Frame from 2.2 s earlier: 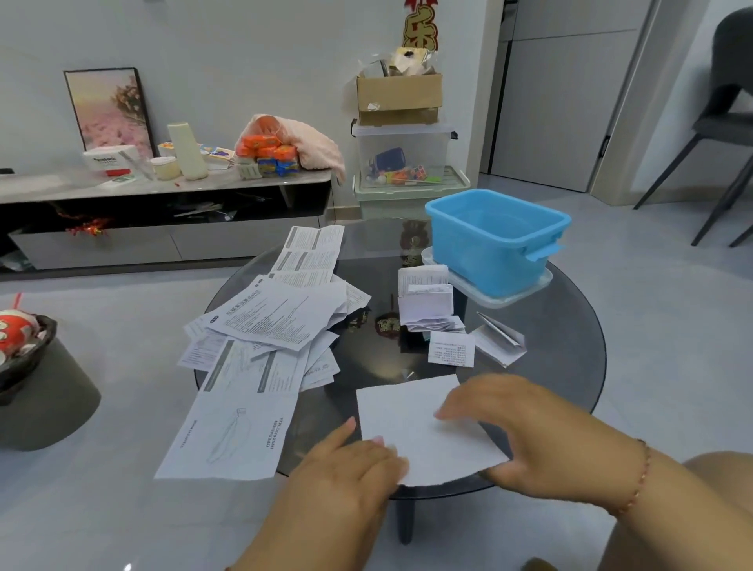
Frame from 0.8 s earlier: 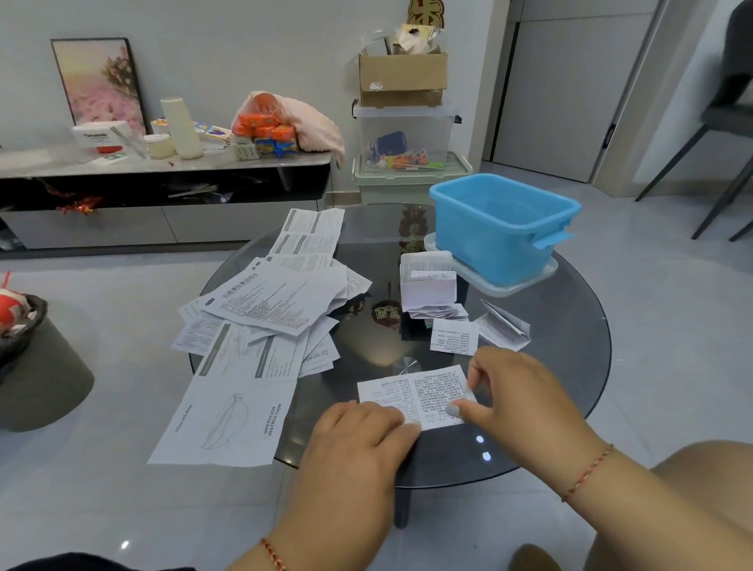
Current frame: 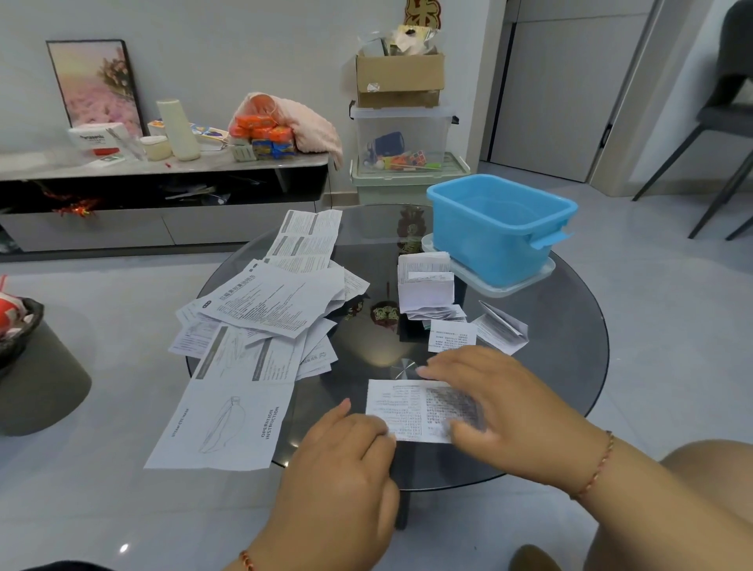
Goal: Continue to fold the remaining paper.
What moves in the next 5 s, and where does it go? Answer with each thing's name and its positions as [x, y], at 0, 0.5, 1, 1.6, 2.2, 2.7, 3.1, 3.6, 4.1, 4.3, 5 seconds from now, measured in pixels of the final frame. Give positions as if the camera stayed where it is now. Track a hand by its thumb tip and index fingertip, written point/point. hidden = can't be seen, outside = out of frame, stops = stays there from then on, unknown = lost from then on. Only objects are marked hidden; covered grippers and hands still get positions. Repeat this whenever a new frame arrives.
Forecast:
white leaflet with dense print: [421, 411] [429, 458] [418, 427] [411, 419] [412, 422] [408, 437] [415, 449] [403, 439] [400, 443] [402, 443] [399, 428]
left hand: [376, 471]/[389, 451] [421, 515]/[416, 461] [417, 476]/[408, 465] [406, 457]/[389, 458] [395, 447]/[403, 425] [413, 497]/[405, 431] [400, 475]/[395, 467] [390, 456]/[369, 471] [379, 438]/[366, 438] [378, 440]/[389, 442] [392, 450]/[394, 450]
right hand: [445, 421]/[415, 378] [433, 445]/[435, 442] [449, 439]/[433, 439] [420, 422]/[424, 379] [425, 420]/[399, 381] [422, 513]/[418, 433] [431, 504]/[415, 456] [407, 436]/[439, 449] [408, 431]/[440, 438] [409, 435]/[417, 424] [407, 447]/[406, 453]

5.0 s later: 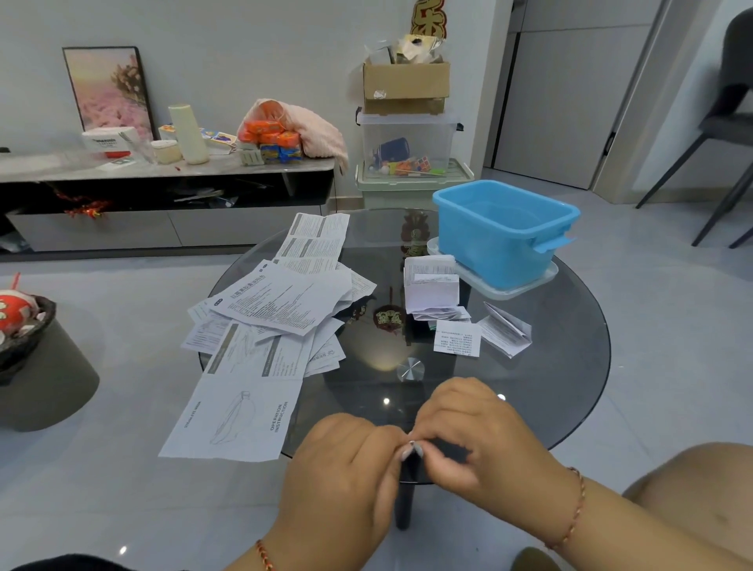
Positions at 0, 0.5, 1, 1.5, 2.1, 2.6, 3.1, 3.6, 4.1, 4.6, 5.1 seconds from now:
white leaflet with dense print: [406, 423] [404, 412] [477, 357] [461, 366] hidden hidden [476, 357] stops
white leaflet with blue heading and blank back: [282, 298] [282, 298] [282, 298] [282, 298] [279, 288] [284, 287] [364, 325] [409, 410] [409, 394] [413, 394] [425, 422]
left hand: [400, 443]/[401, 444] [379, 392]/[381, 417] [390, 394]/[392, 379] [373, 386]/[379, 380] [292, 314]/[300, 316] [273, 316]/[291, 325] [342, 357]/[358, 350] [378, 448]/[376, 429] [375, 436]/[357, 459] [361, 453]/[401, 417] [424, 517]/[423, 457]
right hand: [414, 441]/[413, 446] [453, 392]/[438, 383] [493, 353]/[496, 351] [474, 355]/[477, 360] [432, 378]/[436, 370] [438, 380]/[435, 381] [440, 384]/[463, 313] [452, 431]/[445, 431] [435, 405]/[480, 413] [433, 410]/[484, 419] [436, 424]/[431, 378]

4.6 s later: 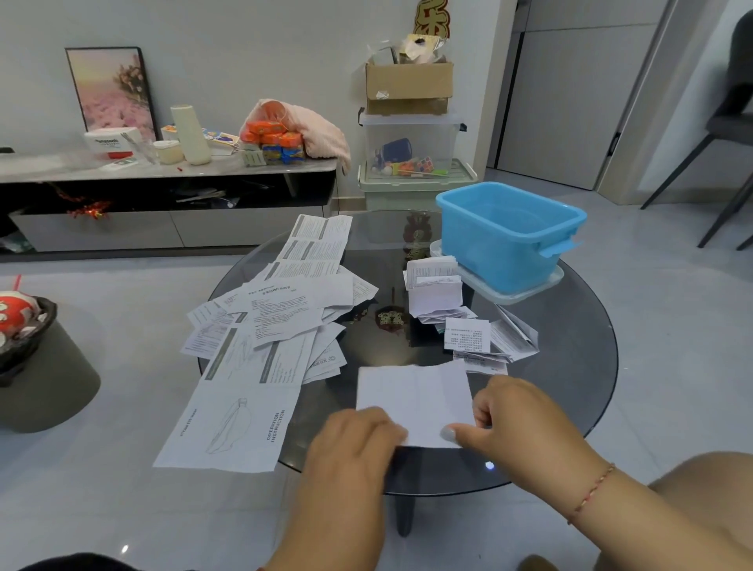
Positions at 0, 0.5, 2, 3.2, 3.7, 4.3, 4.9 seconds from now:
white leaflet with blue heading and blank back: [415, 404] [428, 433] [409, 419] [424, 439] [418, 465] [408, 447] [408, 449]
left hand: [362, 464]/[403, 427] [426, 531]/[426, 467] [391, 452]/[372, 455] [367, 454]/[410, 446] [404, 489]/[410, 476] [396, 472]/[386, 491] [396, 479]/[377, 488]
right hand: [436, 419]/[489, 429] [439, 435]/[434, 386] [426, 418]/[454, 417] [423, 480]/[393, 399] [432, 508]/[422, 479] [416, 450]/[447, 457] [415, 442]/[434, 424]

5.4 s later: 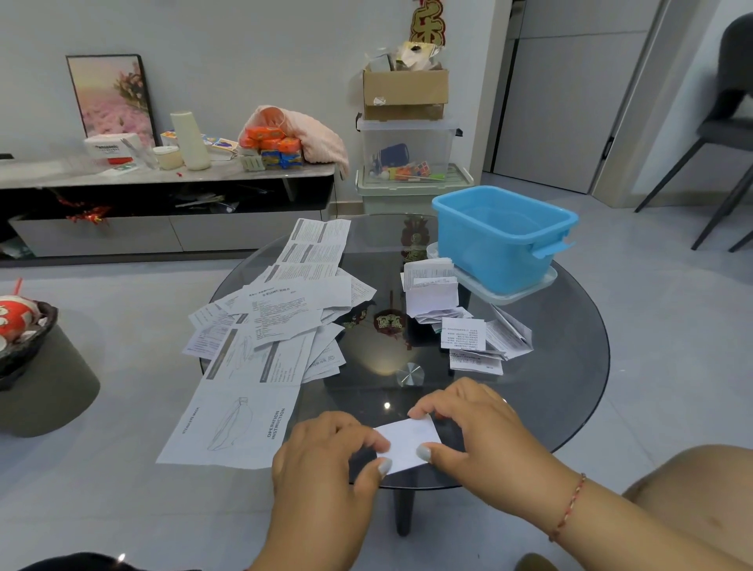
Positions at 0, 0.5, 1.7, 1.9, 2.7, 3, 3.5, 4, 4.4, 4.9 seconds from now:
white leaflet with blue heading and blank back: [407, 444] [407, 442] [417, 368] [419, 348] stops
small white leaflet with blank back: [287, 312] [287, 312] [287, 312] [287, 312] [279, 302] [298, 292] [428, 428] [426, 418] stops
left hand: [396, 444]/[395, 447] [403, 444]/[396, 439] [403, 364]/[402, 360] [402, 345]/[402, 347] [282, 324]/[285, 331] [268, 298]/[263, 317] [415, 456]/[402, 480] [407, 440]/[386, 461] [404, 416]/[382, 439] [387, 457]/[425, 439]
right hand: [409, 440]/[402, 406] [401, 450]/[403, 414] [446, 391]/[426, 373] [438, 389]/[418, 371] [430, 398]/[409, 375] [431, 399]/[411, 370] [438, 465]/[415, 420] [440, 434]/[454, 430] [437, 421]/[469, 432] [440, 427]/[423, 376]

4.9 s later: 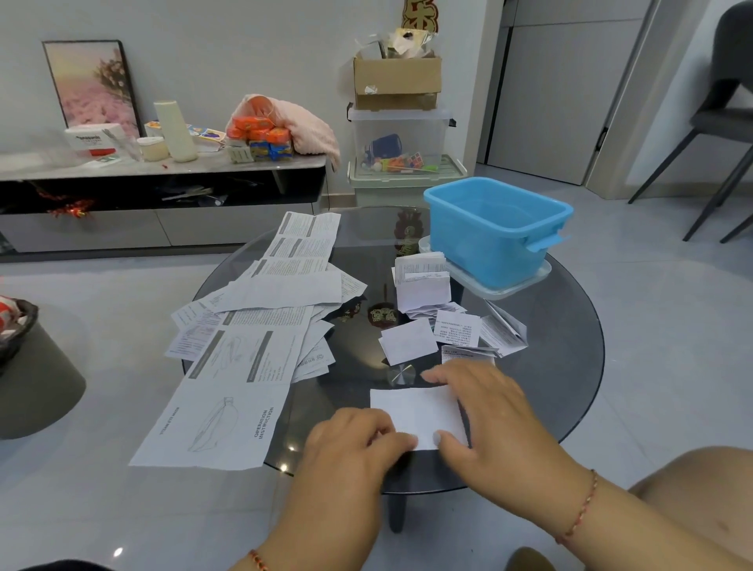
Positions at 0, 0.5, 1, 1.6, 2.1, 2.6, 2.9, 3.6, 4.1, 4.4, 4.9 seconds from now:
small white leaflet with blank back: [418, 417] [409, 438] [401, 434] [400, 424] [398, 425] [402, 430] [401, 426] [405, 447] stops
left hand: [375, 461]/[416, 442] [405, 499]/[397, 462] [392, 471]/[383, 474] [391, 450]/[370, 473] [385, 451]/[371, 442] [385, 461]/[394, 448] [388, 465]/[391, 452] [415, 518]/[402, 474] [403, 494]/[390, 486] [397, 475]/[384, 481] [401, 471]/[382, 468]
right hand: [431, 429]/[413, 376] [406, 504]/[415, 435] [419, 461]/[415, 453] [406, 427]/[446, 435] [402, 425]/[436, 419] [395, 446]/[402, 412] [423, 429]/[416, 407] [418, 523]/[401, 445] [408, 476]/[412, 488] [412, 458]/[437, 461] [406, 448]/[430, 444]

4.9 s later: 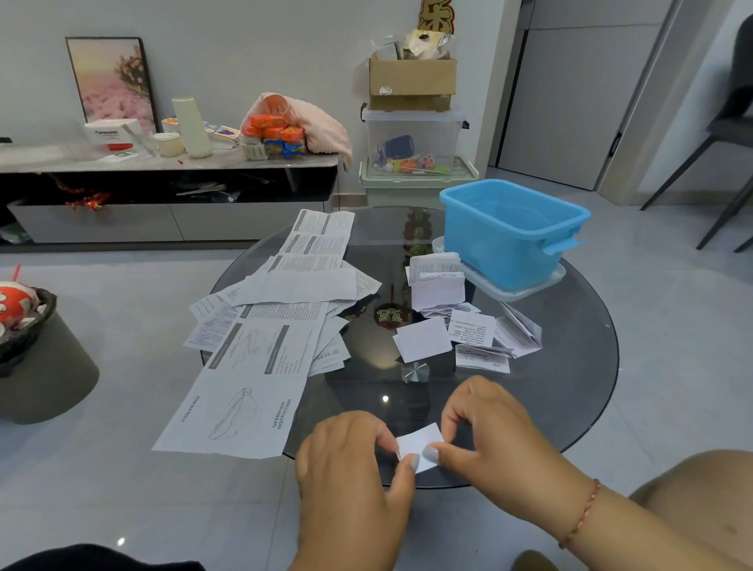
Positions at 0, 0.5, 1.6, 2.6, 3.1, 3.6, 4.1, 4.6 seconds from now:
small white leaflet with blank back: [420, 447] [424, 461] [416, 364] [434, 328] stops
long instruction sheet with a drawing: [266, 345] [266, 345] [266, 345] [271, 334] [282, 346] [308, 342] stops
narrow white paper sheet: [299, 286] [299, 286] [299, 286] [299, 286] [299, 286] [319, 283] [326, 277] [317, 235]
left hand: [416, 466]/[398, 462] [420, 493]/[413, 465] [384, 361]/[393, 358] [342, 393]/[287, 350] [330, 461]/[323, 362] [349, 300]/[317, 271] [326, 280]/[319, 297] [296, 243]/[304, 261]
right hand: [421, 443]/[445, 440] [428, 484]/[414, 459] [444, 413]/[436, 387] [426, 392]/[432, 394] [423, 409]/[428, 413] [414, 408]/[420, 410] [417, 411]/[418, 408] [410, 384]/[398, 345]

